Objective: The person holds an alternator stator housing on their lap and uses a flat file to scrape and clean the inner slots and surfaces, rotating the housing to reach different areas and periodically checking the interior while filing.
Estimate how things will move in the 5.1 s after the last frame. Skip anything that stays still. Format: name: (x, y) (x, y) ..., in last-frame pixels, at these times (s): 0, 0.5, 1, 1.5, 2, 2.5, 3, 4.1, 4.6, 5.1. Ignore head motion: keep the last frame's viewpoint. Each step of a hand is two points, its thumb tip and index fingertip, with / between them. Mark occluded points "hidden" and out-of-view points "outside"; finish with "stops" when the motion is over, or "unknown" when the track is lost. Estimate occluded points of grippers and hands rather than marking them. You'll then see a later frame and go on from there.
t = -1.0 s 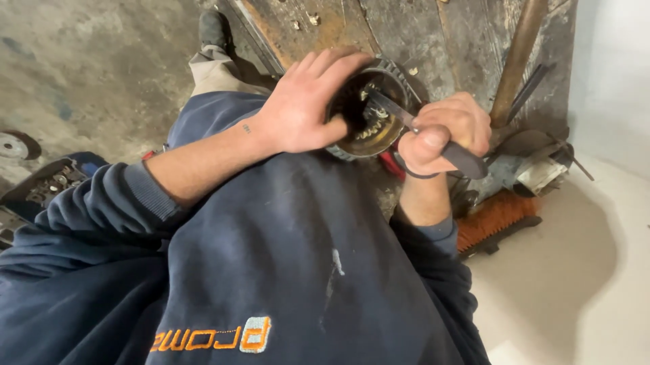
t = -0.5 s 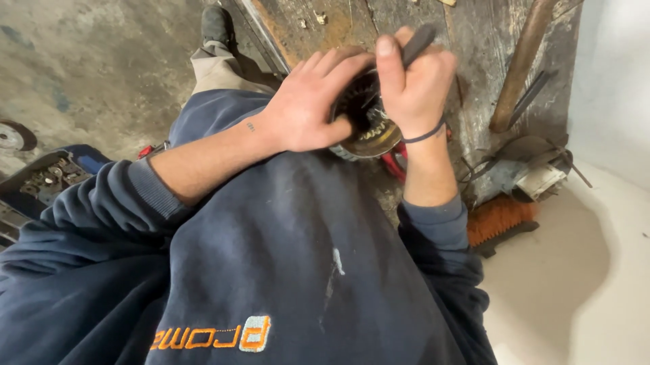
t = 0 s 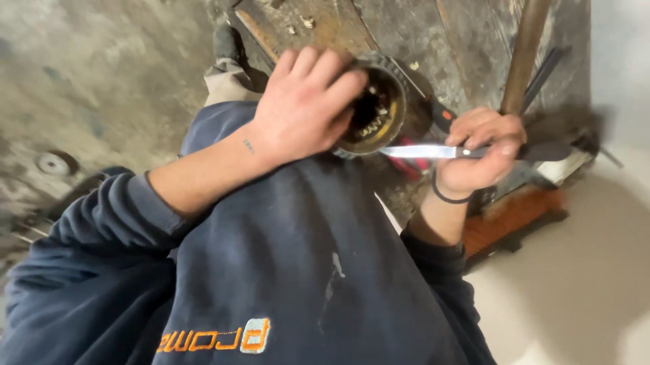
round finned metal stator housing: (364, 107) (335, 76) (302, 73) (302, 73) (302, 73) (289, 98) (285, 101) (286, 103) stops
knife-like flat file with dark handle: (472, 152) (429, 177) (411, 178) (393, 171) (377, 208) (306, 169) (296, 161) (302, 160) (299, 156) (325, 157)
left hand: (345, 110)/(363, 76) (327, 67)/(321, 72) (318, 67)/(303, 72) outside outside (246, 129)/(282, 80) (237, 142)/(282, 105) (241, 140)/(253, 122) stops
right hand: (513, 145)/(482, 139) (445, 180)/(418, 169) (423, 175)/(404, 174) (435, 178)/(397, 157) (379, 209)/(379, 195) (290, 165)/(302, 161) (274, 165)/(290, 156) (283, 160)/(296, 153) (278, 155)/(295, 150) (318, 163)/(326, 160)

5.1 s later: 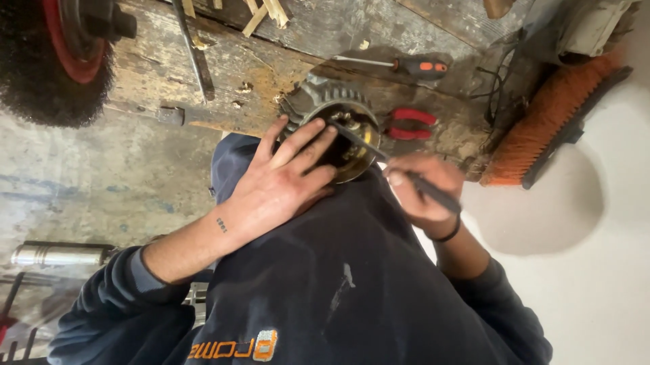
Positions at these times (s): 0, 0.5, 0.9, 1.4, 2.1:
knife-like flat file with dark handle: (394, 166) (386, 175) (393, 185) (389, 182) (372, 178)
right hand: (391, 174)/(396, 168) (374, 180)/(382, 172) (384, 193)/(392, 187) (381, 192)/(389, 185) (357, 185)/(361, 169)

